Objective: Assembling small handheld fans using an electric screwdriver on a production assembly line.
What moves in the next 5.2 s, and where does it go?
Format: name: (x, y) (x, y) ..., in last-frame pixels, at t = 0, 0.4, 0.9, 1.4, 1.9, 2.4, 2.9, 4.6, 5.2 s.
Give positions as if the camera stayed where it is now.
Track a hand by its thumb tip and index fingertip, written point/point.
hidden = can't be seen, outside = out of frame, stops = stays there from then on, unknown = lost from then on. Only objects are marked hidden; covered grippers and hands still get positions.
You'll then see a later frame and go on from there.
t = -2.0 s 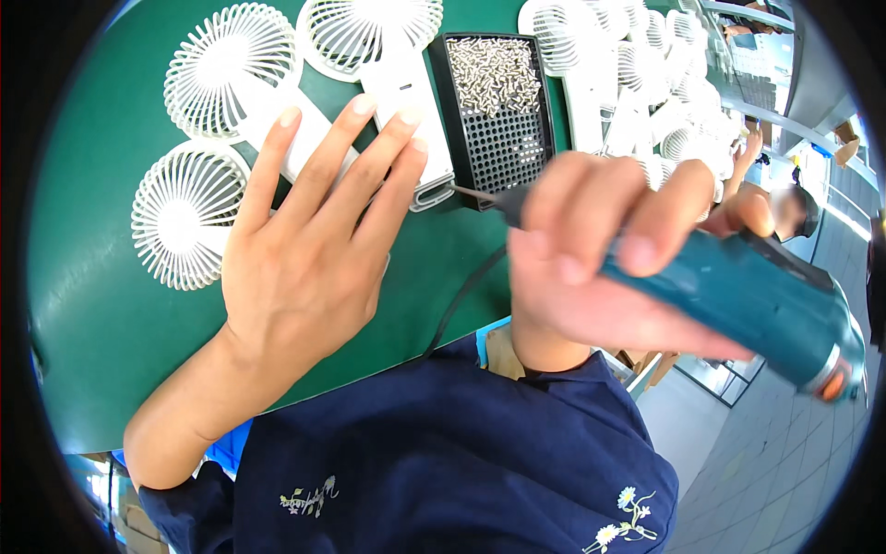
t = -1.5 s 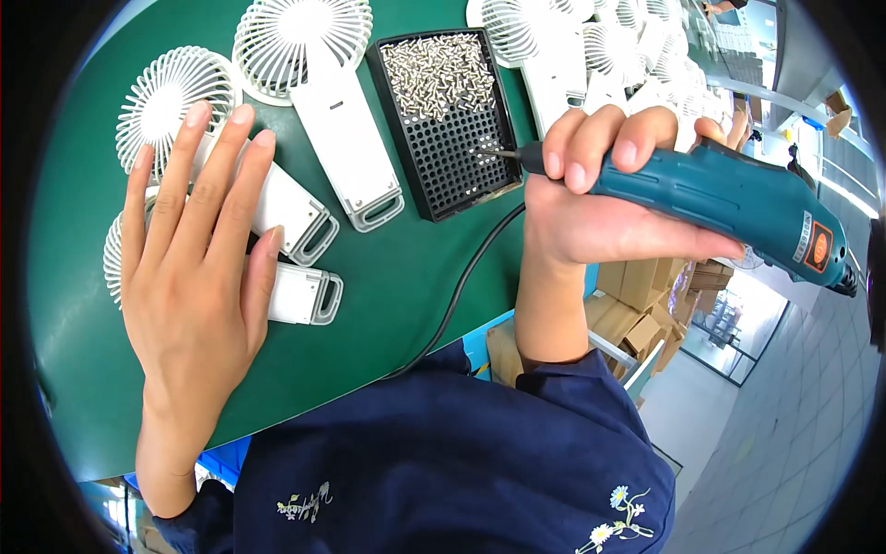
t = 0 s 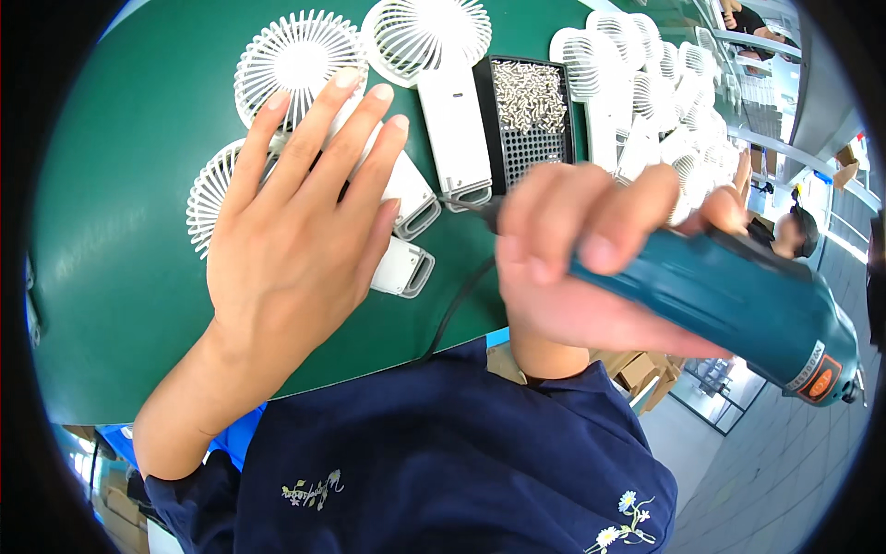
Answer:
teal electric screwdriver: (692, 288) (717, 215) (720, 202) (724, 223) (673, 319) (660, 294) (633, 351) (719, 207) (680, 369)
left hand: (361, 201)/(390, 126) (343, 197)/(383, 122) (347, 197)/(387, 119) (352, 194)/(390, 120) (367, 193)/(396, 123) unknown
right hand: (734, 363)/(746, 203) (741, 282)/(742, 167) (729, 270)/(725, 148) (734, 292)/(741, 167) (723, 390)/(761, 247) (714, 369)/(720, 213) (620, 348)/(651, 268) (730, 275)/(725, 157) (723, 438)/(756, 332)

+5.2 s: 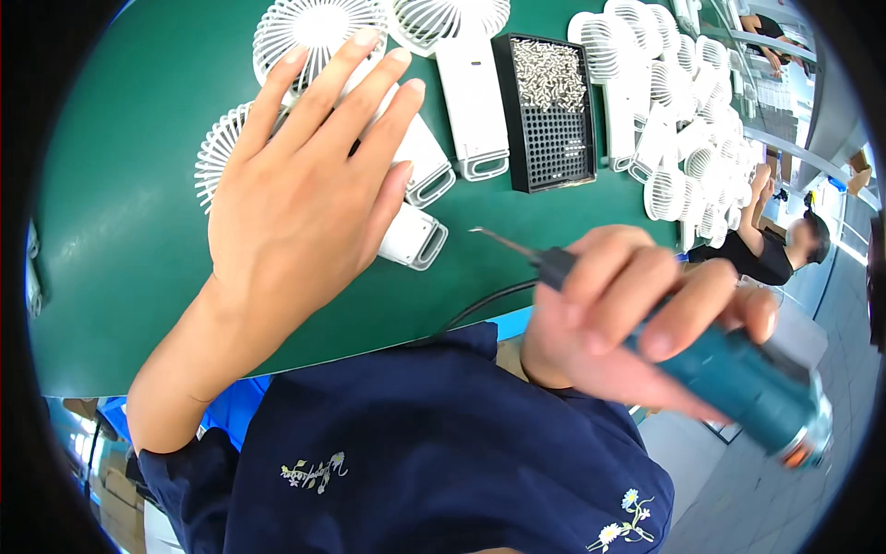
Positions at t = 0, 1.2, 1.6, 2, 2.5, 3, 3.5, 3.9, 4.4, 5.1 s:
teal electric screwdriver: (699, 353) (624, 393) (638, 377) (733, 232) (724, 206) (735, 304) (633, 393) (621, 386) (670, 275) (618, 235)
white handheld fan: (464, 58) (464, 58) (464, 58) (464, 58) (464, 58) (464, 58) (464, 58) (464, 58) (464, 58) outside
white handheld fan: (357, 86) (357, 86) (357, 86) (357, 86) (357, 86) (357, 86) (357, 86) (357, 86) (357, 86) outside
right hand: (740, 434)/(782, 309) (664, 476)/(704, 347) (680, 458)/(720, 328) (745, 300)/(758, 177) (737, 278)/(735, 155) (759, 384)/(793, 260) (674, 450)/(683, 324) (652, 446)/(649, 325) (693, 307)/(672, 218) (638, 244)/(609, 195)

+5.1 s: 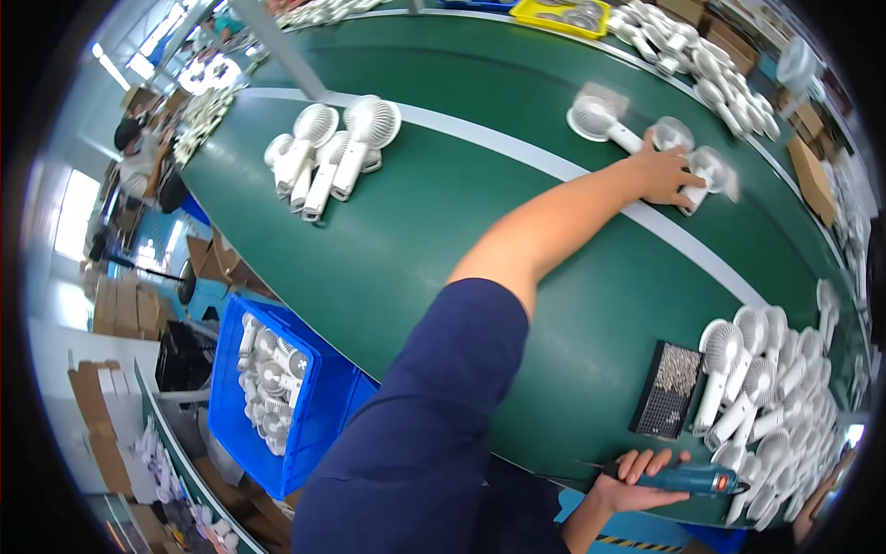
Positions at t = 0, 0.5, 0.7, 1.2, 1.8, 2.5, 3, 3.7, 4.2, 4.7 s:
teal electric screwdriver: (678, 478) (680, 456) (680, 454) (678, 450) (662, 451) (762, 488) (746, 468) (741, 460) (736, 470) (707, 478)
white handheld fan: (360, 143) (360, 138) (400, 143) (400, 163) (382, 183) (613, 356) (624, 369) (624, 360) (630, 357) hidden
white handheld fan: hidden hidden (364, 132) (370, 148) (352, 160) (568, 303) (581, 320) (590, 322) stops
white handheld fan: hidden hidden hidden hidden (323, 152) (536, 280) (536, 298) stops
left hand: (688, 209)/(699, 185) (372, 167)/(339, 150) (405, 162)/(375, 156) (403, 181)/(373, 164) (367, 199)/(355, 159) (592, 384)/(581, 313) (574, 434)/(630, 360) (583, 426)/(624, 370) (587, 424)/(634, 367) unknown
right hand: (689, 489)/(686, 447) (691, 468)/(682, 430) (691, 465)/(682, 429) (692, 464)/(681, 426) (665, 469)/(650, 425) (745, 543)/(791, 444) (747, 514)/(770, 425) (752, 502)/(765, 424) (743, 518)/(764, 430) (720, 525)/(742, 436)

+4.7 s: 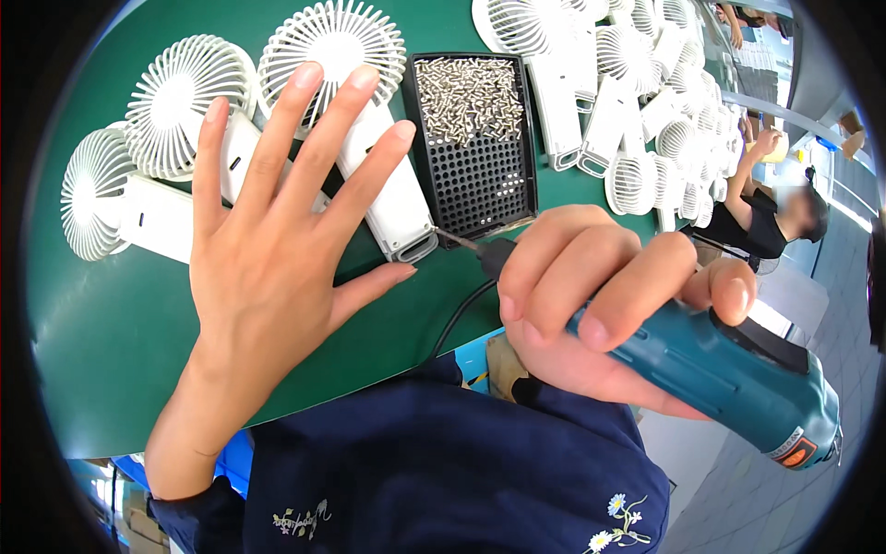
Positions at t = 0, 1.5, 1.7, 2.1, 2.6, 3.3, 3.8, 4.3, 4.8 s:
teal electric screwdriver: (685, 353) (695, 327) (682, 380) (638, 408) (701, 334) (699, 287) (706, 357) (614, 436) (708, 349)
white handheld fan: (235, 145) (235, 145) (235, 145) (235, 145) (235, 145) (235, 145) (259, 205) (262, 207) (265, 210)
right hand: (733, 418)/(777, 288) (726, 397)/(755, 268) (732, 449)/(787, 333) (695, 477)/(739, 359) (731, 403)/(767, 285) (722, 346)/(737, 217) (743, 418)/(778, 310) (685, 487)/(693, 432) (746, 414)/(787, 300)

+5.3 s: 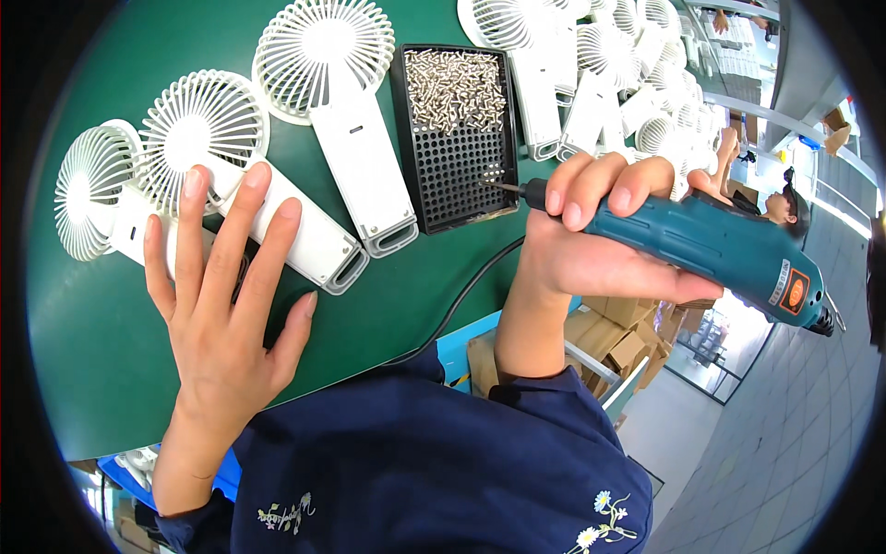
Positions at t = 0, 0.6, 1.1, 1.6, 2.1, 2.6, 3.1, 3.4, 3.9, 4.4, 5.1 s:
teal electric screwdriver: (692, 242) (694, 246) (622, 448) (503, 501) (657, 386) (444, 208) (437, 219) (491, 231) (358, 242) (358, 214) (494, 223)
white handheld fan: (346, 122) (346, 122) (346, 122) (346, 122) (346, 122) (346, 122) (346, 122) (346, 122) (345, 111) (332, 102) (332, 48)
white handheld fan: (252, 186) (248, 184) (245, 183) (242, 193) (249, 183) (249, 211) (234, 210) (205, 179) (205, 179) (205, 179) (190, 164)
white handheld fan: (136, 222) (136, 222) (136, 222) (136, 222) (136, 222) (136, 222) (136, 222) (136, 222) (136, 222) (136, 222) (111, 204)
right hand: (712, 310)/(716, 168) (710, 317)/(720, 174) (690, 507)/(741, 442) outside/(527, 552) (710, 441)/(736, 314) (371, 289)/(388, 235) (355, 285)/(381, 235) (418, 266)/(441, 234) (382, 286)/(394, 223) (367, 256)/(389, 206) (407, 264)/(427, 225)

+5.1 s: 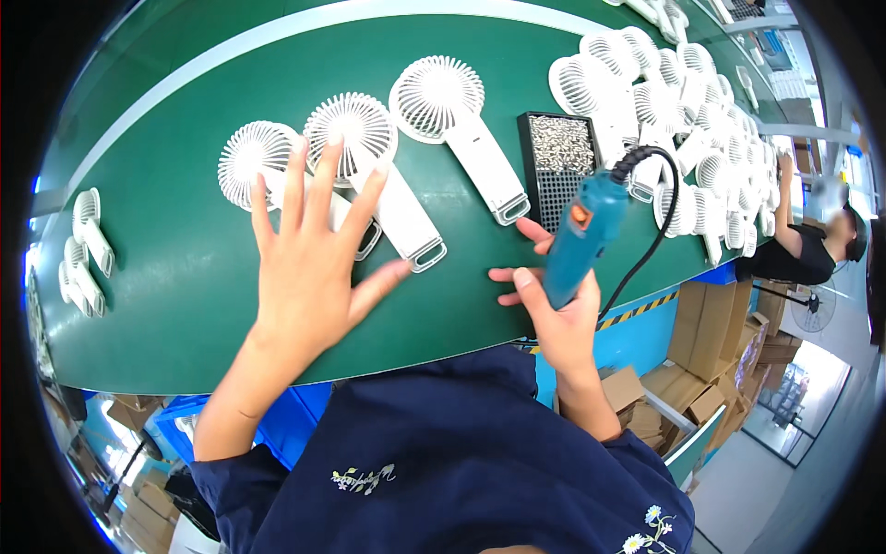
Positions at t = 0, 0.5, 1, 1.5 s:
teal electric screwdriver: (581, 242) (585, 228) (735, 242) (723, 227)
white handheld fan: (374, 176) (415, 135) (421, 131) (421, 131)
white handheld fan: (293, 190) (332, 146) (372, 220) (389, 227)
left hand: (391, 255)/(378, 164) (405, 223)/(414, 139) (434, 304)/(453, 197) (461, 279)/(456, 176)
right hand: (519, 270)/(534, 244) (538, 268)/(539, 226) (752, 308)/(735, 177) (750, 295)/(724, 168)

